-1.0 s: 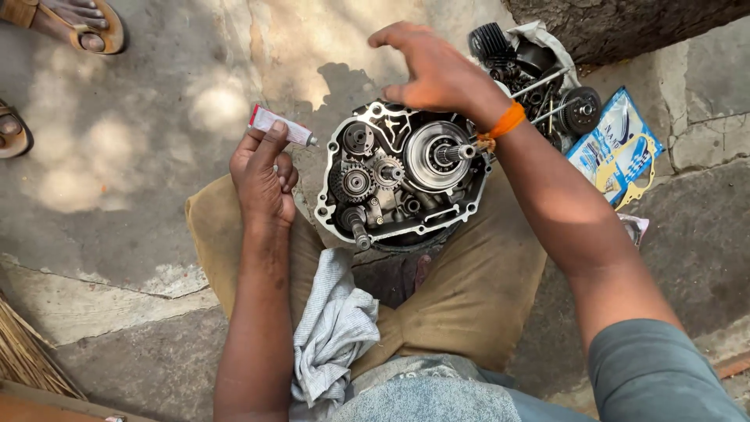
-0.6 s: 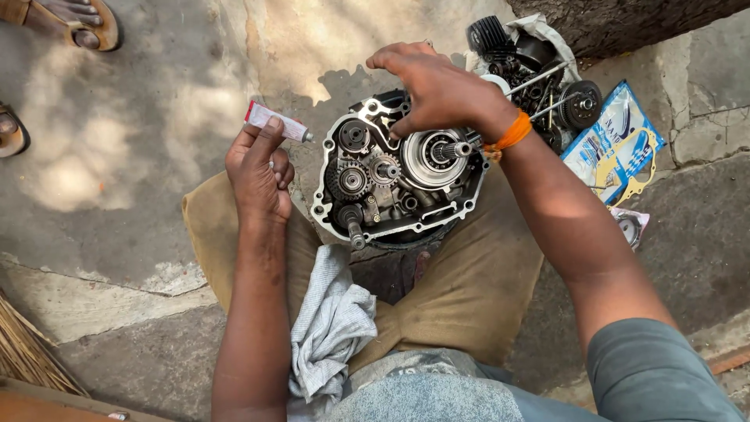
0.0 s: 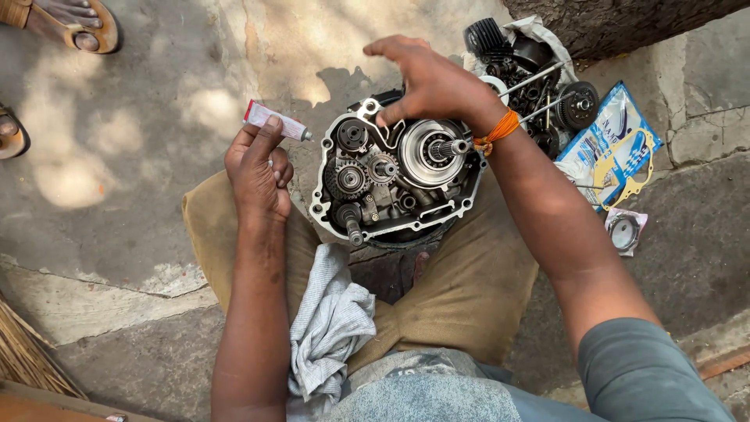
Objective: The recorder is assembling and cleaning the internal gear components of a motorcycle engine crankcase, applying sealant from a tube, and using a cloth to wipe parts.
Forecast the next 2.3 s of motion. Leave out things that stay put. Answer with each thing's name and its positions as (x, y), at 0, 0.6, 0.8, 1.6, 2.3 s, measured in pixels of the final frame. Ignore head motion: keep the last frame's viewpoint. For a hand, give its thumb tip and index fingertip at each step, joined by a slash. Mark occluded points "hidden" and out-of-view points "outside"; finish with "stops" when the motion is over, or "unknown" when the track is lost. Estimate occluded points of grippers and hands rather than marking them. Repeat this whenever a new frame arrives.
right hand: (382, 118)/(372, 42) (382, 139)/(354, 41) (371, 133)/(358, 30) (405, 120)/(391, 25) (419, 117)/(419, 43)

